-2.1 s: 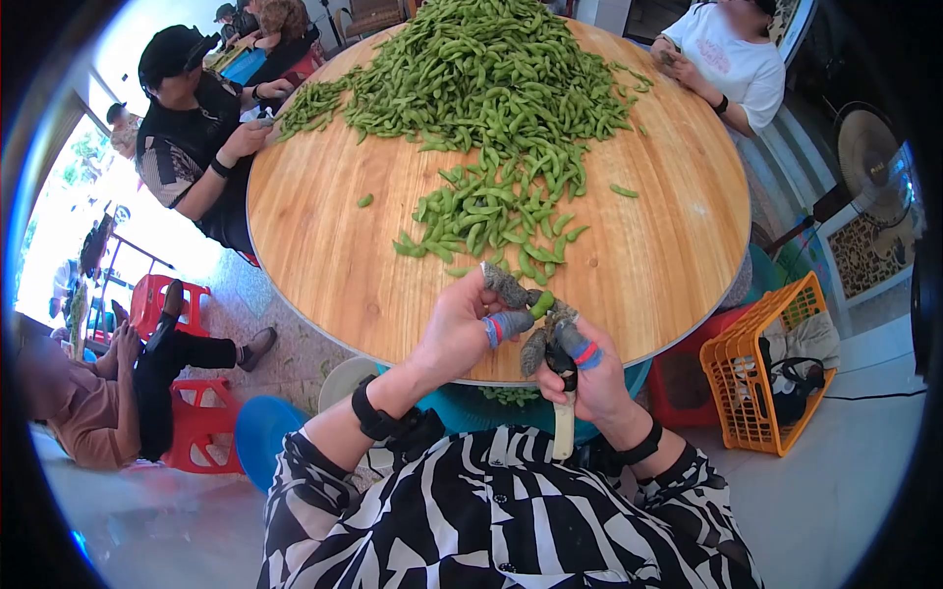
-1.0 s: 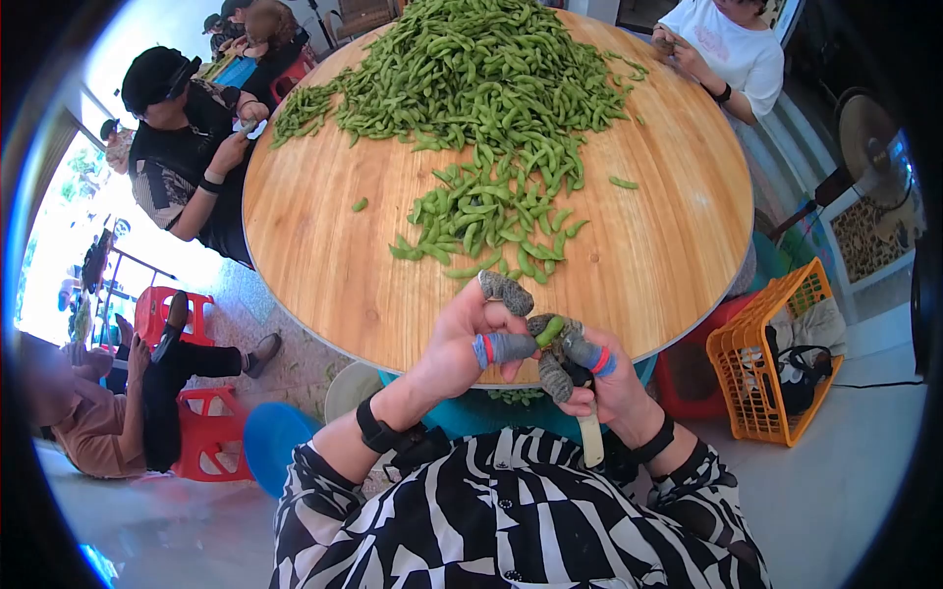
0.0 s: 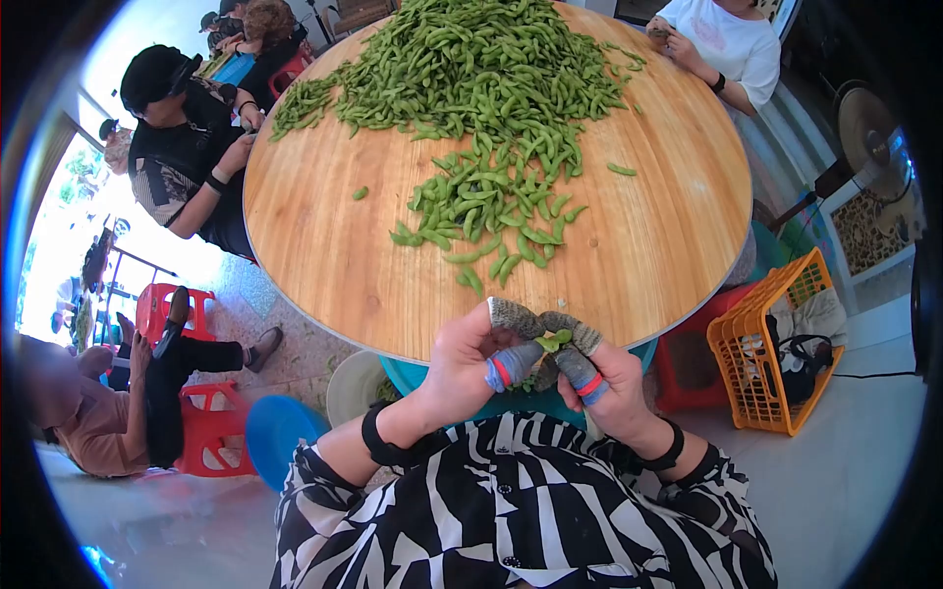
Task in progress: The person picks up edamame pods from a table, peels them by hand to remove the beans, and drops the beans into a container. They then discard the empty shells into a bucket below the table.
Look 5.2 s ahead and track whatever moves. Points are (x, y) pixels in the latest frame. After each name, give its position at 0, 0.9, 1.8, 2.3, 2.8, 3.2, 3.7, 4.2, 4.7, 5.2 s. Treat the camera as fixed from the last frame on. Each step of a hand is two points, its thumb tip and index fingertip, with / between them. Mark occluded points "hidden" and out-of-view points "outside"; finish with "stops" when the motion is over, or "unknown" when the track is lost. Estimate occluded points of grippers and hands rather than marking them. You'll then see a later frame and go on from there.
small knife with pale handle: (592, 417) (580, 413) (592, 412) (605, 355) (613, 310) (637, 369) (578, 398) (570, 398) (581, 407) (574, 409)
green edamame pod: (553, 342) (539, 337) (535, 351) hidden hidden hidden hidden hidden hidden hidden
green edamame pod: (471, 278) (471, 278) (471, 278) (471, 278) (471, 278) (487, 289) (507, 304) (523, 310) stops
left hand: (533, 357)/(537, 330) (528, 346)/(526, 322) (520, 347)/(511, 312) (472, 413)/(479, 389) (424, 335)/(423, 318) (465, 287)/(465, 269) (494, 315)/(491, 294) (515, 321)/(509, 296) (506, 325)/(507, 306) (512, 323)/(507, 312)
right hand: (566, 363)/(550, 328) (560, 351)/(534, 319) (552, 362)/(530, 328) (562, 396)/(556, 367) (523, 287)/(526, 274) (542, 374)/(545, 359) (552, 325)/(524, 310) (551, 333)/(521, 307) (555, 326)/(527, 322) (547, 332)/(518, 324)

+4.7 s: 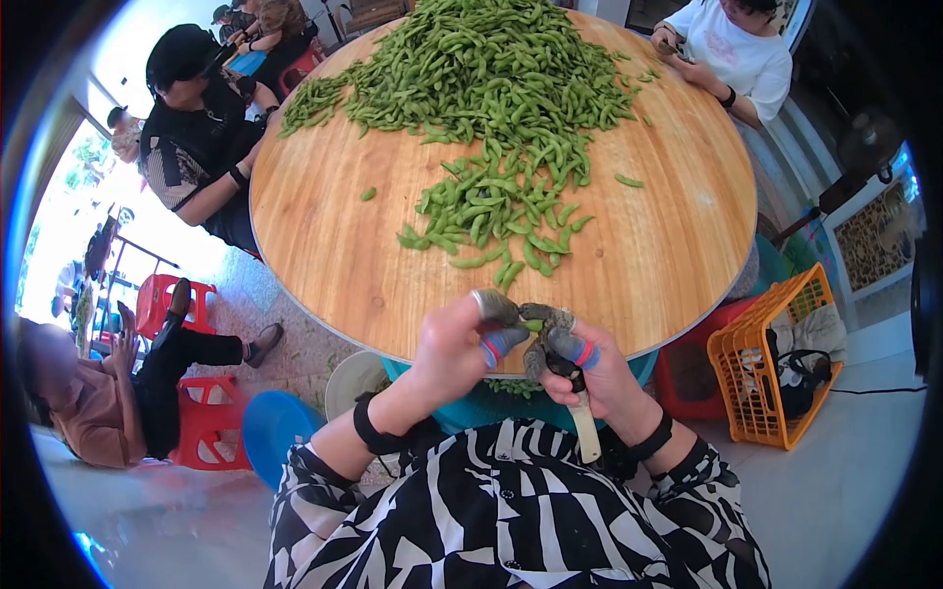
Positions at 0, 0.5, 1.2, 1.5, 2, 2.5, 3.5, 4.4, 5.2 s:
small knife with pale handle: (582, 415) (575, 417) (563, 380) (555, 399) (579, 406) (566, 409) (577, 422) (607, 402) (580, 399)
green edamame pod: (532, 325) (530, 323) (454, 311) (426, 307) (384, 300) stops
green edamame pod: (476, 259) (476, 259) (476, 259) (476, 259) (499, 285) (525, 315) (522, 336) hidden (364, 311)
green edamame pod: hidden hidden (487, 293) (487, 293) (487, 293) (487, 293) (487, 293) (487, 293) (538, 293)
left hand: (511, 332)/(512, 313) (517, 330)/(512, 319) (520, 369)/(510, 377) (439, 376)/(437, 364) (474, 275)/(470, 260) (519, 329)/(515, 307) (511, 350)/(513, 325) (392, 325)/(395, 301) (530, 301)/(531, 290)
right hand: (559, 335)/(531, 329) (551, 341)/(523, 331) (534, 390)/(537, 369) (534, 414)/(534, 392) (571, 336)/(544, 309) (553, 332)/(522, 310) (554, 339)/(525, 341) (600, 329)/(570, 326) (580, 316)/(556, 293)

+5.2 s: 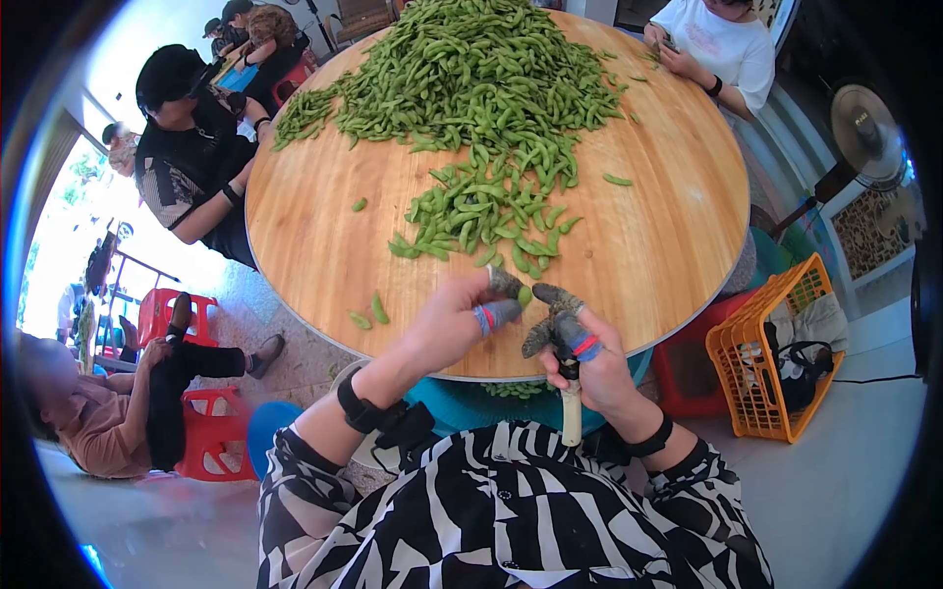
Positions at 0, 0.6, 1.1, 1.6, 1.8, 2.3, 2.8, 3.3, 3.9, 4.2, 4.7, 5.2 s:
small knife with pale handle: (570, 401) (562, 408) (567, 415) (563, 422) (559, 418) (554, 356) (567, 403) (584, 423) (567, 419) (552, 416) (542, 421) (546, 423)
green edamame pod: (379, 308) (379, 308) (379, 308) (379, 308) (379, 308) (379, 308) (379, 308) (306, 287) hidden hidden hidden hidden
green edamame pod: (525, 296) (521, 317) (516, 329) (517, 332) (525, 323) (531, 353) hidden hidden hidden hidden hidden hidden
left hand: (517, 305)/(518, 294) (504, 323)/(508, 312) (509, 334)/(507, 322) (514, 347)/(514, 329) (514, 331)/(512, 326) (507, 340)/(509, 357) (525, 362)/(528, 369) (313, 308)/(308, 293) (405, 277)/(399, 261) (452, 315)/(445, 298) (502, 335)/(495, 314) (505, 340)/(498, 316)
right hand: (567, 317)/(543, 295) (546, 336)/(520, 307) (550, 333)/(519, 322) (543, 336)/(513, 330) (547, 340)/(519, 322) (518, 375)/(520, 341) (530, 378)/(529, 354) (540, 379)/(527, 365) (565, 338)/(530, 332) (543, 329)/(516, 311) (542, 339)/(516, 313) (549, 336)/(520, 334)

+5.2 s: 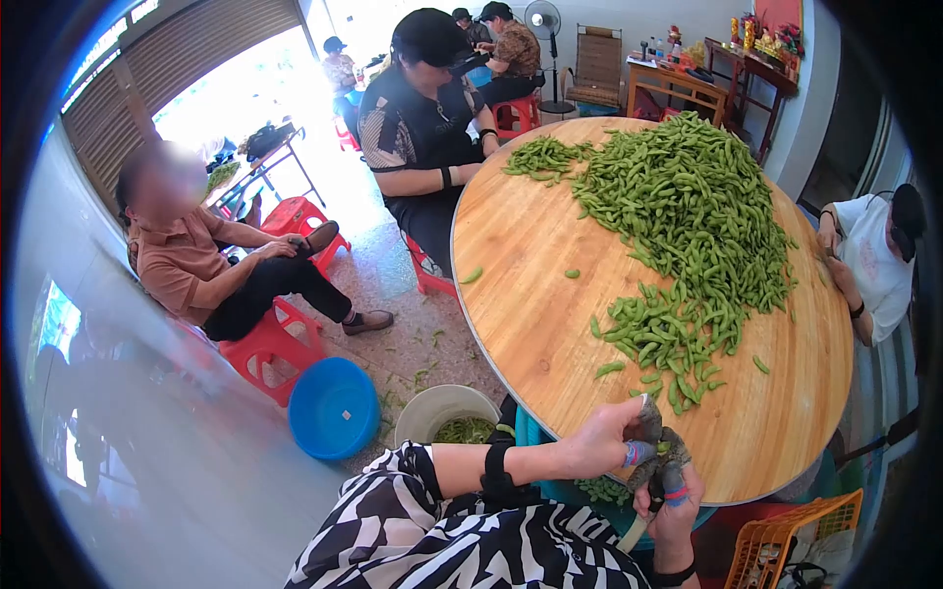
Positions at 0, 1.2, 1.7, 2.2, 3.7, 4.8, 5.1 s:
small knife with pale handle: (639, 523) (678, 540) (674, 520) (671, 501) (657, 547) (667, 508) (655, 533)
green edamame pod: (663, 448) (674, 480) (660, 488) (660, 488) (662, 468) (583, 390) (582, 389)
green edamame pod: (609, 368) (609, 368) (609, 368) (609, 368) (609, 368) (609, 368) (624, 396)
left hand: (650, 449)/(657, 429) (663, 454)/(665, 448) (649, 477)/(668, 456) (647, 485)/(657, 472) (645, 469)/(648, 466) (566, 383)/(573, 370) (613, 368)/(614, 359)
right hand: (681, 461)/(660, 450) (671, 497)/(665, 470) (642, 512)/(659, 476) (651, 499)/(659, 483) (659, 489)/(659, 458) (652, 506)/(653, 482) (696, 470)/(676, 450)

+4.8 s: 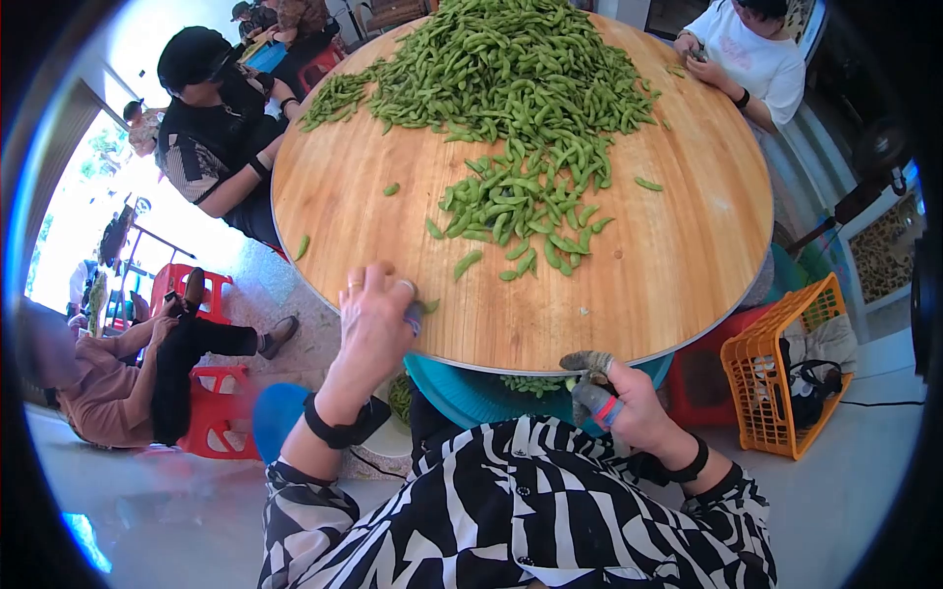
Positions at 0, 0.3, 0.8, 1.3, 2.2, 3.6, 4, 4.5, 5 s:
small knife with pale handle: (601, 386) (599, 421) (589, 417) (597, 421) (605, 385) (591, 416) (603, 419) stops
green edamame pod: (427, 306) (403, 300) (361, 290) stops
green edamame pod: (467, 264) (496, 285) (550, 325) (553, 329) hidden hidden hidden hidden hidden
green edamame pod: (433, 228) (433, 228) (433, 228) (433, 228) (433, 228) (551, 324) (557, 344) (558, 330) (567, 345)
left hand: (417, 305)/(417, 287) (467, 262)/(463, 253) (540, 338)/(549, 329) (545, 337)/(548, 321) (454, 320)/(469, 304) (540, 332)/(527, 288) (537, 336)/(541, 304) (531, 343)/(540, 321) (548, 340)/(544, 337)
right hand: (582, 392)/(570, 364) (610, 334)/(577, 319) (574, 343)/(550, 312) (575, 352)/(552, 319) (584, 397)/(580, 367) (576, 348)/(550, 317) (580, 350)/(551, 329) (583, 336)/(554, 331) (584, 351)/(558, 337)

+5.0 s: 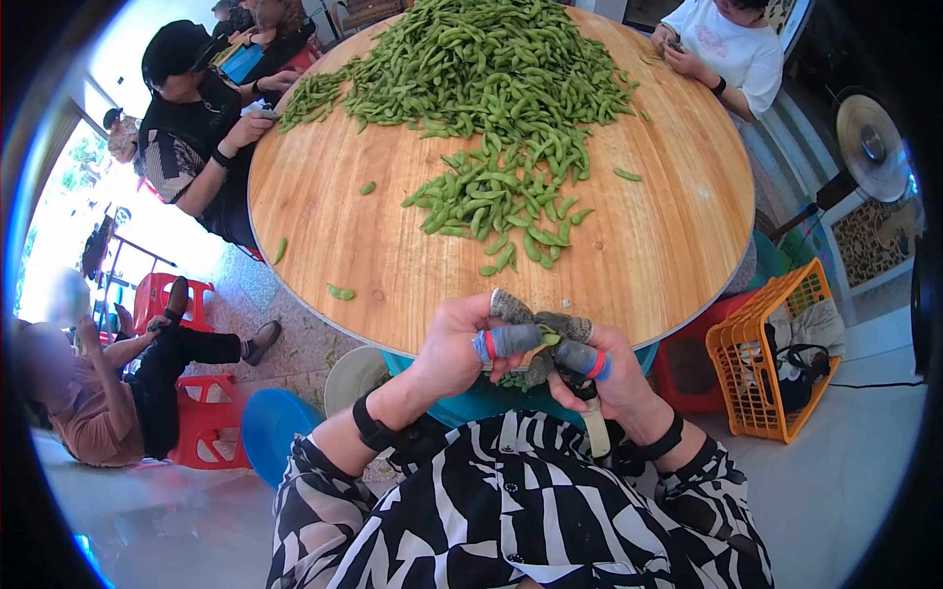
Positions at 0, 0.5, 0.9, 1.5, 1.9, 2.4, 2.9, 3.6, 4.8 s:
small knife with pale handle: (592, 420) (589, 402) (572, 375) (586, 403) (580, 400) (567, 405) (583, 408) (578, 377) (569, 397)
short green edamame pod: (367, 187) (367, 187) (367, 187) (396, 211) (422, 233) (531, 307) (533, 316) hidden hidden
left hand: (530, 334)/(526, 332) (525, 336)/(519, 349) (335, 402)/(336, 395) (373, 193)/(362, 189) (417, 243)/(415, 227) (519, 317)/(510, 279) (518, 325)/(506, 284) (476, 378)/(486, 351) (471, 267)/(472, 253)
right hand: (567, 344)/(540, 332) (540, 354)/(539, 341) (540, 389)/(533, 379) (581, 329)/(550, 330) (568, 320)/(533, 309) (552, 329)/(527, 296) (548, 340)/(530, 305) (554, 388)/(549, 358) (555, 321)/(526, 302)

